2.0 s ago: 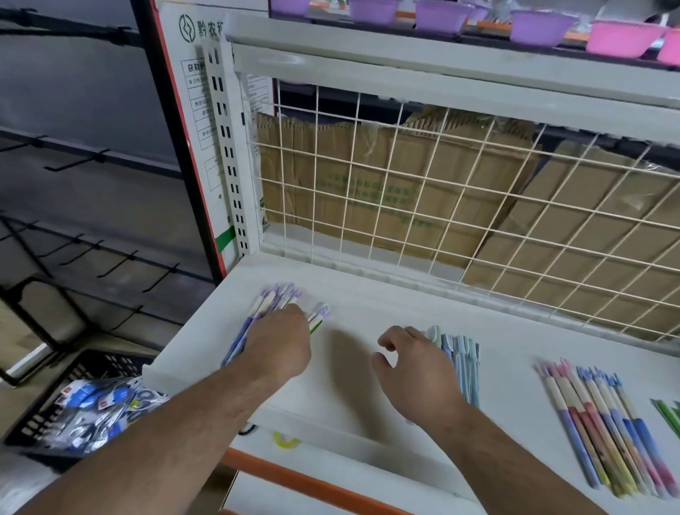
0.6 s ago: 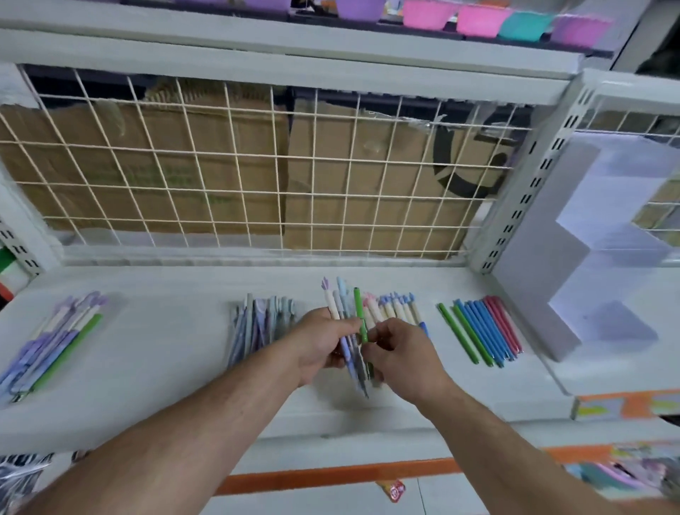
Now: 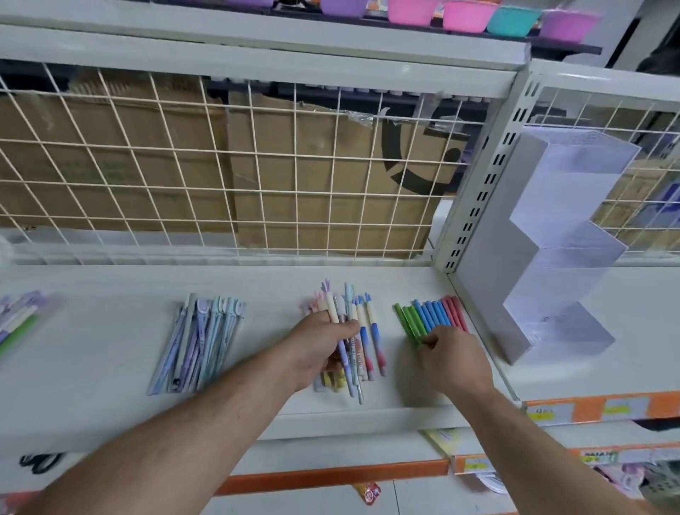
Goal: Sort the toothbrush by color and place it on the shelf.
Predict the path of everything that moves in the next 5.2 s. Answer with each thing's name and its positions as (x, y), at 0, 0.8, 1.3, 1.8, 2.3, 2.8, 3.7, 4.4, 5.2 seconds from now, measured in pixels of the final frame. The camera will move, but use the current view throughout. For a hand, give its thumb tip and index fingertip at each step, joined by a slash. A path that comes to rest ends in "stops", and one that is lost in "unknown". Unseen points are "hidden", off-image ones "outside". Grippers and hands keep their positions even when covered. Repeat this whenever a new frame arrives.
purple and white pen: (339, 338) (298, 338) (189, 345) (145, 337) (158, 335) (251, 330) hidden (297, 348) (297, 348)
light blue toothbrush: (353, 334) (314, 328) (231, 328) hidden hidden hidden hidden hidden hidden
grey toothbrush: hidden (296, 317) (214, 366) (165, 356) (178, 346) hidden hidden hidden hidden
left hand: (357, 324)/(359, 330) (314, 328)/(328, 325) (208, 327)/(218, 333) (171, 318)/(179, 324) (169, 307)/(184, 324) (246, 310)/(245, 317) (225, 328)/(224, 317) (18, 335)/(5, 313) (28, 329)/(53, 298)
right hand: (434, 349)/(425, 352) (315, 350)/(322, 353) (232, 346)/(232, 357) (166, 343)/(189, 349) (189, 344)/(198, 345) (244, 344)/(254, 339) (251, 334)/(261, 318) (101, 332)/(114, 316) (104, 326)/(118, 311)

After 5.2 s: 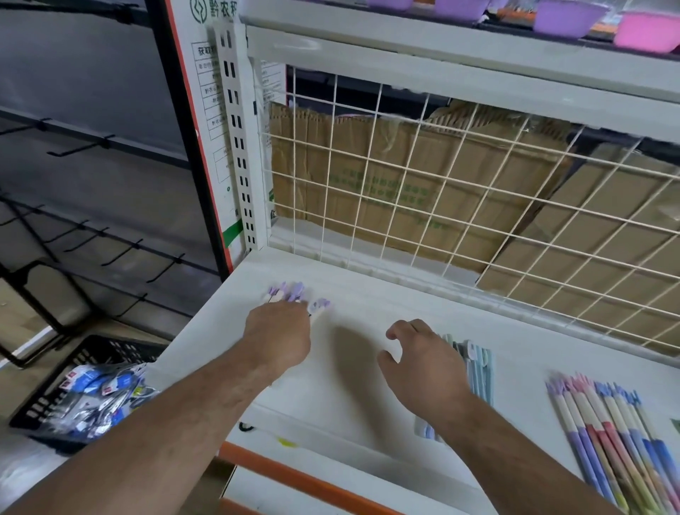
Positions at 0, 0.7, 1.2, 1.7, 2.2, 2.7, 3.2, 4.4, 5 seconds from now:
pair of green pens: hidden hidden (432, 367) (542, 404) outside outside outside stops
purple and white pen: hidden (340, 319) (415, 346) (518, 377) (624, 419) (664, 433) (666, 436) (461, 364) (511, 382)
grey toothbrush: hidden hidden (419, 385) (528, 421) (638, 462) (679, 480) outside (495, 393) hidden
left hand: (303, 321)/(317, 295) (314, 337)/(314, 319) (435, 357)/(435, 364) (534, 392)/(546, 399) (643, 440)/(659, 452) outside outside (471, 346)/(479, 381) (523, 388)/(528, 404)
right hand: (382, 347)/(386, 332) (392, 364)/(395, 350) (432, 387)/(442, 405) (554, 450)/(553, 459) outside outside outside (496, 410)/(503, 419) (517, 405)/(519, 414)

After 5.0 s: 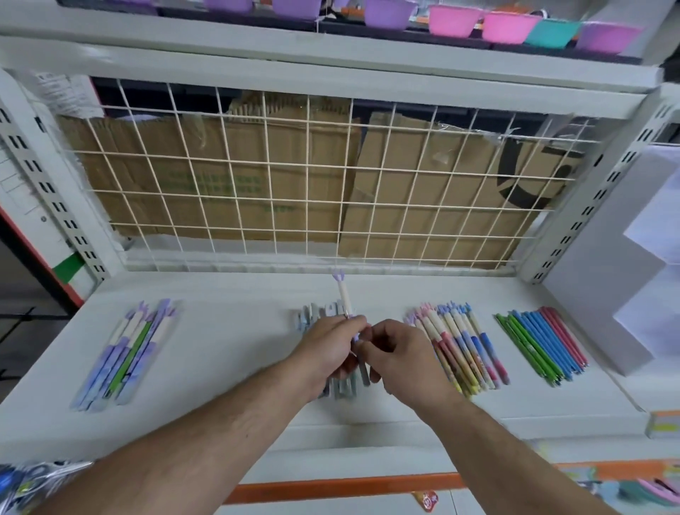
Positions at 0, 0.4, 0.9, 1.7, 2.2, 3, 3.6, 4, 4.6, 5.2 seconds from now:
purple and white pen: (352, 324) (416, 339) hidden hidden hidden hidden hidden hidden hidden hidden
green pen: (130, 356) (130, 356) (130, 356) (130, 356) (130, 356) (218, 354) (297, 352) (390, 355) (532, 345) (534, 352)
pair of purple and white pens: hidden hidden hidden hidden hidden (181, 322) (293, 331) (370, 334) (454, 342) (455, 339)
left hand: (363, 326)/(367, 338) (391, 336)/(383, 326) (383, 346)/(375, 336) (244, 354)/(240, 326) (161, 354)/(146, 341) (165, 354)/(147, 348) (299, 329)/(299, 335) (370, 327)/(375, 339) (454, 331)/(461, 345) (461, 337)/(459, 347)
right hand: (357, 341)/(361, 348) (421, 352)/(423, 356) (420, 350)/(420, 343) (279, 348)/(280, 315) (226, 349)/(233, 317) (237, 350)/(244, 327) (296, 362)/(305, 356) (385, 364)/(385, 358) (524, 362)/(521, 363) (500, 345)/(505, 356)

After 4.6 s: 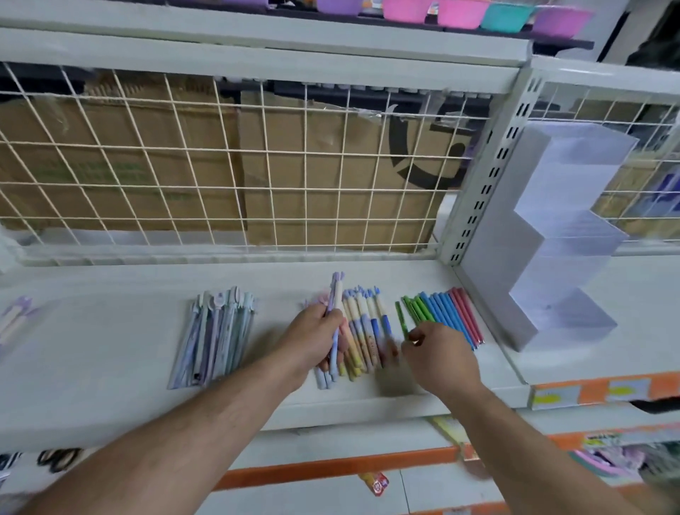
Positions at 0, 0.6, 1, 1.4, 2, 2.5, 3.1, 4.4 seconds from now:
pair of purple and white pens: (336, 324) (338, 321) (310, 322) (312, 327) hidden hidden hidden hidden
purple toothbrush: (329, 304) (331, 301) (298, 302) (267, 302) (290, 316) (307, 321) (229, 327) (219, 320)
bunch of purple and white pens: (13, 321) (13, 321) (13, 321) (13, 321) (13, 321) (13, 321) (13, 321) outside
left hand: (337, 313)/(343, 327) (342, 319)/(342, 329) (304, 318)/(311, 328) (257, 321)/(273, 333) (286, 324)/(285, 333) (281, 330)/(286, 318) (195, 342)/(196, 341) (3, 349)/outside
right hand: (410, 341)/(408, 343) (387, 326)/(389, 336) (306, 338)/(315, 334) (313, 328)/(325, 341) (291, 341)/(295, 335) (314, 335)/(310, 335) (242, 349)/(237, 351) (68, 344)/(86, 324)

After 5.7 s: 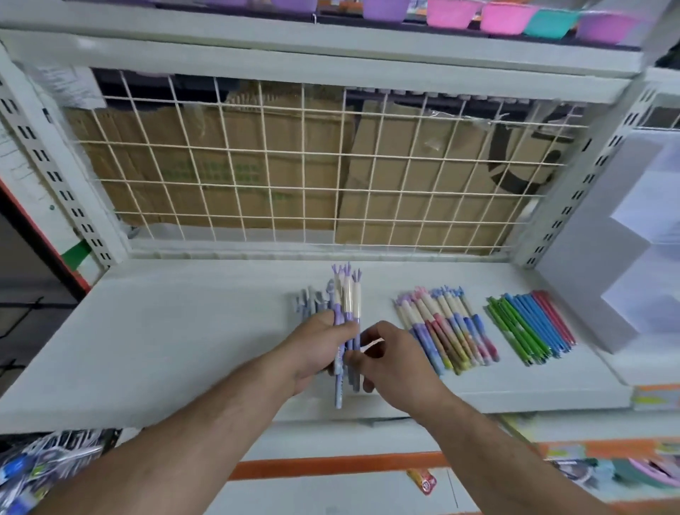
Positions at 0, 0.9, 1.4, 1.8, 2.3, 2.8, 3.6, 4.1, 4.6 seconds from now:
bunch of purple and white pens: (345, 324) (400, 339) (391, 330) (388, 327) (377, 319) (382, 327) (415, 333) (409, 327) (409, 327)
left hand: (356, 321)/(362, 330) (405, 337)/(401, 343) (402, 327)/(404, 333) (393, 314)/(404, 329) (383, 313)/(394, 332) (388, 338)/(378, 338) (412, 336)/(396, 334) (365, 344)/(356, 330) (297, 334)/(293, 321)
right hand: (347, 350)/(358, 348) (441, 345)/(441, 348) (423, 343)/(425, 339) (417, 333)/(424, 337) (411, 344)/(419, 340) (413, 329)/(419, 332) (442, 336)/(445, 336) (393, 352)/(390, 335) (329, 333)/(341, 331)

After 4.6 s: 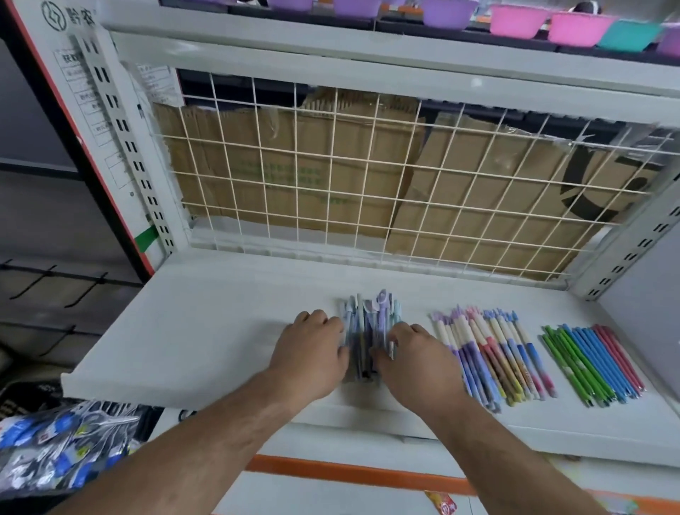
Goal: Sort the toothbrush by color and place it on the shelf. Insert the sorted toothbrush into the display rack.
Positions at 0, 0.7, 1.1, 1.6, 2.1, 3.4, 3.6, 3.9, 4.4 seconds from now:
pale mint toothbrush: hidden hidden hidden (376, 313) (407, 325) outside outside outside outside
pale grey toothbrush: hidden hidden hidden (384, 316) (414, 336) outside outside outside outside
left hand: (346, 341)/(341, 327) (356, 332)/(351, 328) (359, 331)/(355, 335) (373, 313)/(375, 324) (411, 333)/(408, 341) outside outside outside outside
right hand: (378, 344)/(389, 343) (380, 345)/(387, 347) (384, 351)/(392, 356) (376, 332)/(382, 332) (415, 349)/(405, 356) outside outside outside outside

